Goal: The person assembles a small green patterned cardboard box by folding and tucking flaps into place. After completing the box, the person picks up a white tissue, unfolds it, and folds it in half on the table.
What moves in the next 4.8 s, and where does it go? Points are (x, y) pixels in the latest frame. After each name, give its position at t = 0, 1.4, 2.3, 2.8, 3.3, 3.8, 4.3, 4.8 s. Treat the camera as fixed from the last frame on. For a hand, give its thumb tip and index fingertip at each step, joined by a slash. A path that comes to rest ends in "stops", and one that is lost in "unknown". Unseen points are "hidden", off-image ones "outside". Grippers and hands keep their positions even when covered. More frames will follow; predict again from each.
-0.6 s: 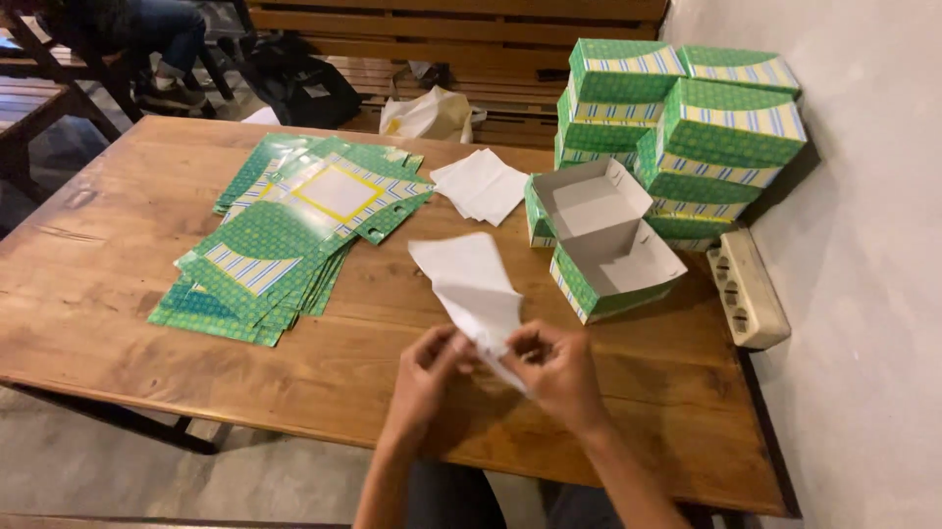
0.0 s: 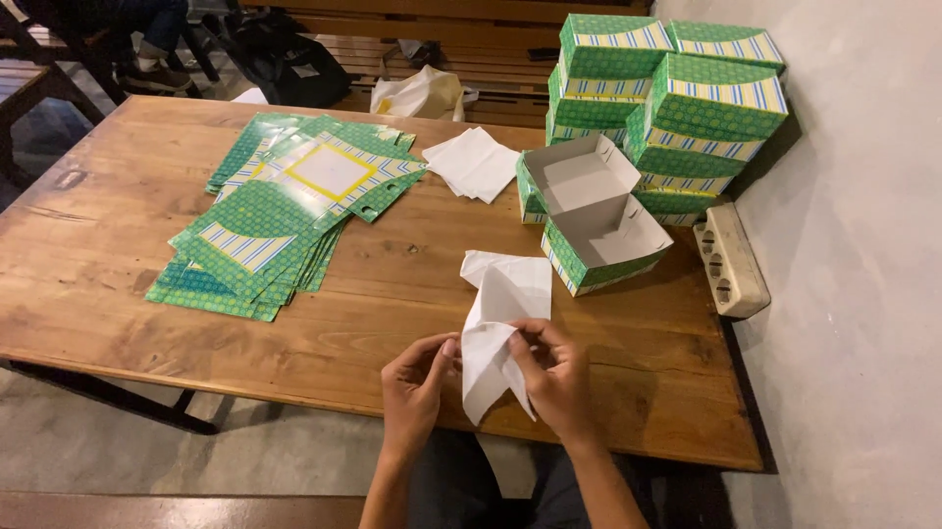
white paper tissue: (500, 326) (485, 326) (456, 342) (452, 337) (451, 326) stops
left hand: (452, 346)/(461, 338) (488, 377)/(473, 369) (422, 415)/(422, 457) (463, 368)/(447, 310) (455, 368)/(423, 298) (440, 361)/(400, 308) (406, 392)/(384, 342) (436, 305)/(427, 273)
right hand: (512, 338)/(507, 332) (442, 289)/(412, 274) (491, 367)/(493, 333) (484, 347)/(482, 312) (458, 340)/(471, 298) (477, 339)/(494, 290) (482, 372)/(491, 322) (471, 310)/(479, 280)

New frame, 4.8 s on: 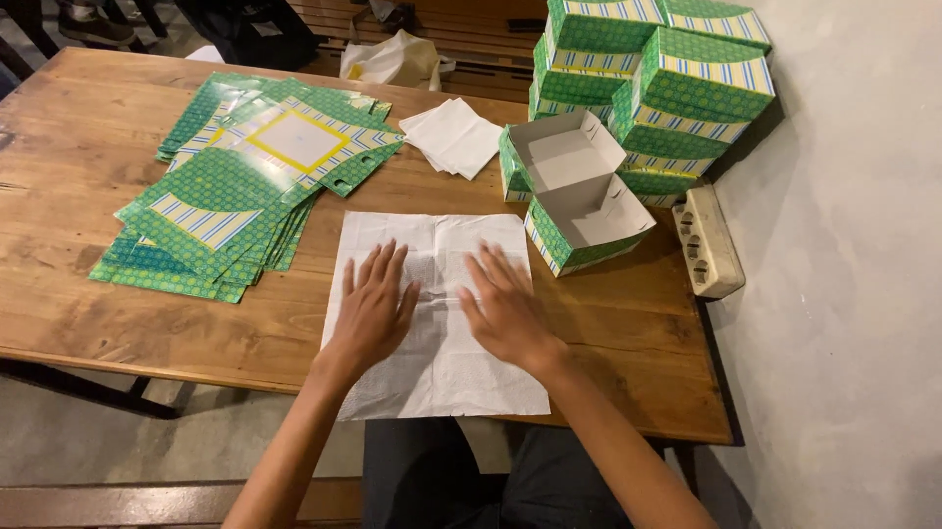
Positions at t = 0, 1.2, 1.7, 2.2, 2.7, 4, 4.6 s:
white paper tissue: (434, 306) (424, 322) (419, 310) (417, 292) (417, 277) stops
left hand: (419, 284)/(409, 250) (300, 413)/(346, 369) (329, 362)/(326, 362) (340, 302)/(325, 295) (326, 295)/(310, 248) (353, 281)/(342, 221) (351, 259)/(348, 210)
right hand: (456, 290)/(464, 259) (524, 422)/(513, 377) (530, 356)/(532, 356) (507, 285)/(513, 292) (434, 314)/(436, 272) (402, 329)/(404, 271) (403, 330)/(407, 271)

